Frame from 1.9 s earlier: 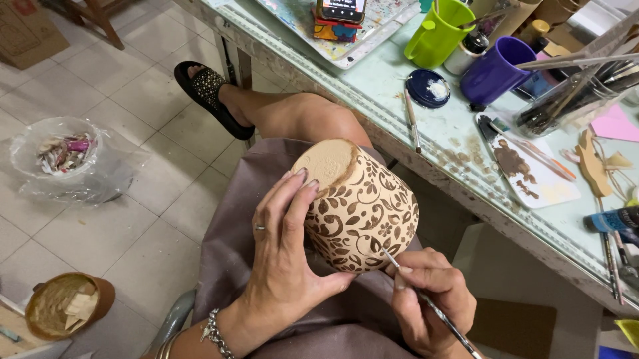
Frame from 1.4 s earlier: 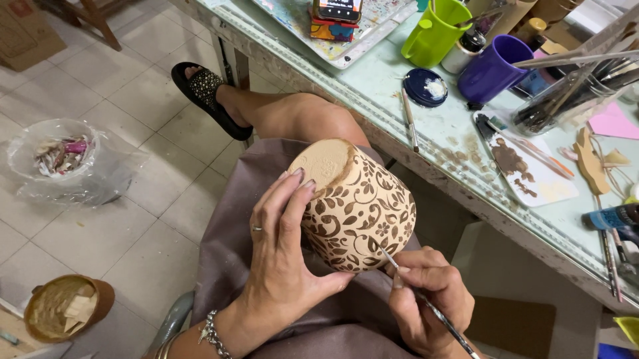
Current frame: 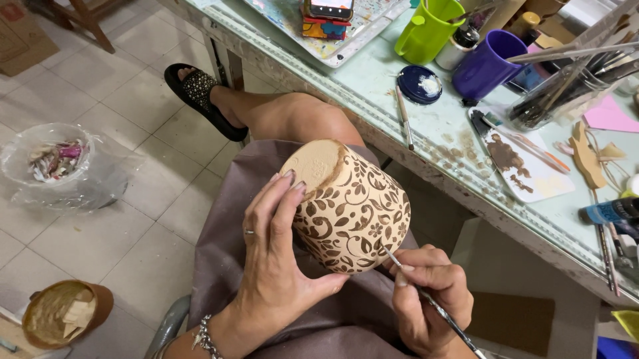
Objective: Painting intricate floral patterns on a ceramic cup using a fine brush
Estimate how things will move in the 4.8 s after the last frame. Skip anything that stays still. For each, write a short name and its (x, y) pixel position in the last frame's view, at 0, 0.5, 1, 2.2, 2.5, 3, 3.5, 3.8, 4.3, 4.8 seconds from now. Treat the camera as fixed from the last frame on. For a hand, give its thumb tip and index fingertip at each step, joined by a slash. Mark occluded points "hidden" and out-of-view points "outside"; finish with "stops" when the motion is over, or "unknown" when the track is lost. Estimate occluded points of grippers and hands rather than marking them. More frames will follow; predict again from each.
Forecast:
fine paintbrush with paint-speckled black handle: (447, 318) (455, 319) (454, 316) (462, 305) (462, 307) (461, 306) (463, 308) (464, 308) (494, 297) (477, 293)
left hand: (352, 267)/(298, 188) (351, 266)/(298, 188) (351, 267)/(299, 187) (354, 263)/(297, 193) (352, 267)/(297, 192) (354, 266)/(298, 193) (355, 266)/(297, 193) (357, 265)/(299, 192) (337, 271)/(296, 194) (333, 268)/(298, 190)
right hand: (404, 275)/(410, 278) (412, 275)/(417, 283) (411, 277)/(418, 280) (415, 264)/(417, 266) (414, 266)/(417, 269) (415, 264)/(420, 267) (412, 267)/(417, 267) (419, 271)/(421, 271) (440, 268)/(447, 268) (420, 261)/(426, 262)

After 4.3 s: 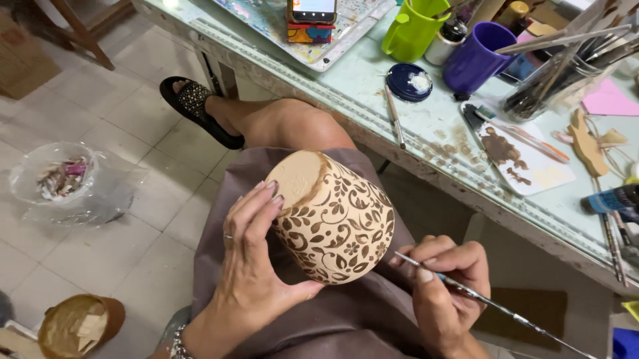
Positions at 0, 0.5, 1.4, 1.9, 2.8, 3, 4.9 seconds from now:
beige ceramic cup with brown floral pattern: (332, 217) (330, 217) (330, 218) (329, 218) (326, 220) (324, 220) (248, 245)
fine paintbrush with paint-speckled black handle: (481, 299) (465, 295) (471, 296) (478, 297) (463, 281) (460, 283) (613, 192)
left hand: (328, 277)/(276, 204) (324, 274)/(278, 200) (324, 274)/(276, 199) (319, 278)/(276, 200) (320, 283)/(262, 200) (319, 283)/(261, 200) (189, 234)/(197, 215)
right hand: (426, 271)/(434, 271) (407, 264)/(414, 265) (410, 261)/(415, 264) (417, 264)/(423, 265) (436, 258)/(442, 253) (435, 259)/(441, 254) (564, 178)/(563, 180)

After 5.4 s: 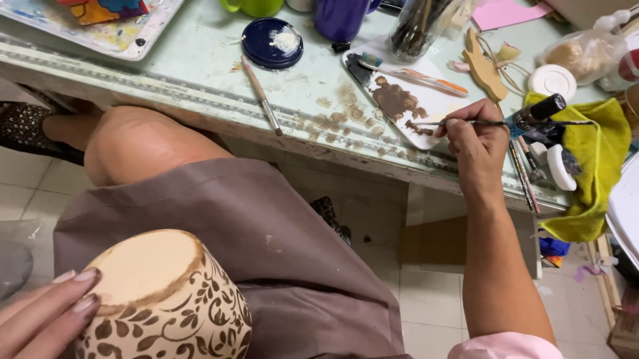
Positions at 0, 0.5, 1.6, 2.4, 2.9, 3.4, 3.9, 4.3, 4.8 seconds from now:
beige ceramic cup with brown floral pattern: (165, 304) hidden (164, 311) (164, 310) (138, 348) (125, 346) (66, 329) (75, 341) (119, 299)
fine paintbrush with paint-speckled black handle: (502, 123) (501, 122) (499, 133) (507, 138) (318, 274) (207, 327) (189, 352) (258, 350) (311, 347)
right hand: (453, 121)/(455, 125) (452, 122)/(454, 124) (448, 134)/(442, 132) (460, 135)/(457, 133) (281, 318)/(282, 242) outside/(160, 314) outside/(153, 304) outside/(220, 298) (246, 329)/(245, 316)

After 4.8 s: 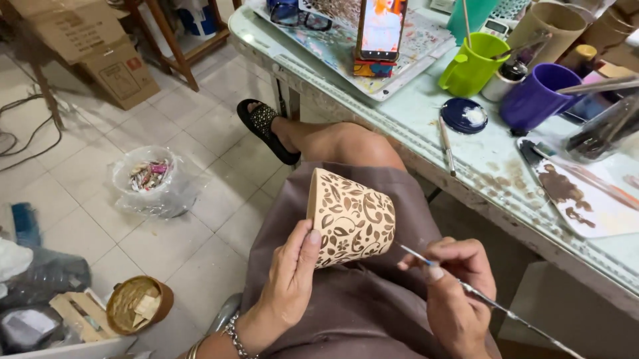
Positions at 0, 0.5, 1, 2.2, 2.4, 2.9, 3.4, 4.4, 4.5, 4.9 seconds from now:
fine paintbrush with paint-speckled black handle: (486, 300) (454, 297) (451, 295) (452, 294) (451, 294) (449, 295) (448, 300) (440, 299) stops
left hand: (317, 235)/(326, 239) (329, 252)/(335, 261) (330, 252)/(332, 266) (330, 250)/(333, 264) (330, 250)/(332, 264) (329, 250)/(332, 262) (328, 248)/(335, 258) (327, 247)/(331, 261) stops
right hand: (437, 268)/(436, 262) (414, 273)/(420, 273) (406, 267)/(414, 269) (405, 266)/(413, 266) (403, 267)/(411, 267) (399, 270)/(407, 269) (395, 272)/(404, 271) (388, 274)/(400, 276) stops

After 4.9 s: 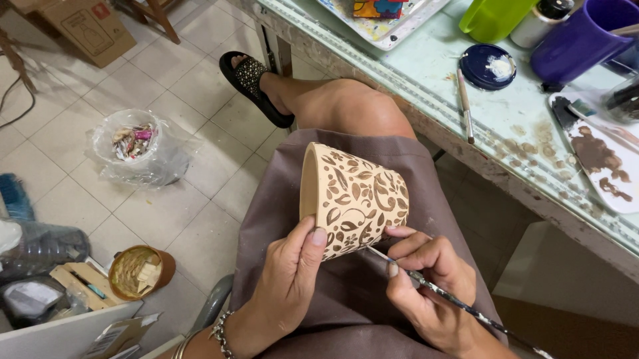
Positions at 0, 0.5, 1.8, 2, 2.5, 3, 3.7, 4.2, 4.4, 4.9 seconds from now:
left hand: (322, 234)/(327, 248) (317, 229)/(328, 242) (311, 217)/(321, 239) (311, 218)/(317, 240) (312, 218)/(323, 239) (311, 218)/(314, 244) (312, 217)/(326, 235) (312, 218)/(323, 239) (313, 220)/(323, 241) (314, 220)/(319, 243)
right hand: (391, 267)/(407, 273) (413, 269)/(424, 273) (394, 262)/(403, 263) (396, 261)/(402, 261) (396, 263)/(404, 261) (394, 261)/(404, 262) (398, 261)/(408, 260) (398, 261)/(407, 261) (397, 261)/(408, 258) (398, 260)/(407, 255)

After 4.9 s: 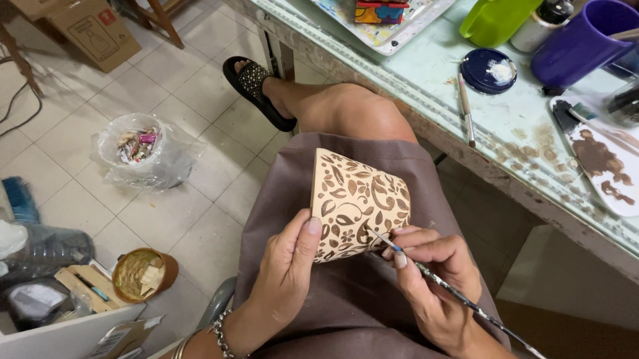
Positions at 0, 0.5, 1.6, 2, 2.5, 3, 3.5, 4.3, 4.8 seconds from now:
left hand: (317, 223)/(322, 246) (316, 222)/(321, 246) (316, 222)/(321, 246) (318, 223)/(326, 238) (319, 230)/(329, 224) (319, 229)/(323, 246) (319, 229)/(321, 249) (319, 228)/(322, 246) (320, 231)/(327, 241)
right hand: (400, 262)/(409, 257) (397, 261)/(405, 258) (401, 261)/(411, 259) (421, 259)/(428, 256) (421, 259)/(423, 256) (409, 264)/(417, 261) (402, 264)/(407, 258) (408, 265)/(413, 264) (409, 264)/(414, 262)

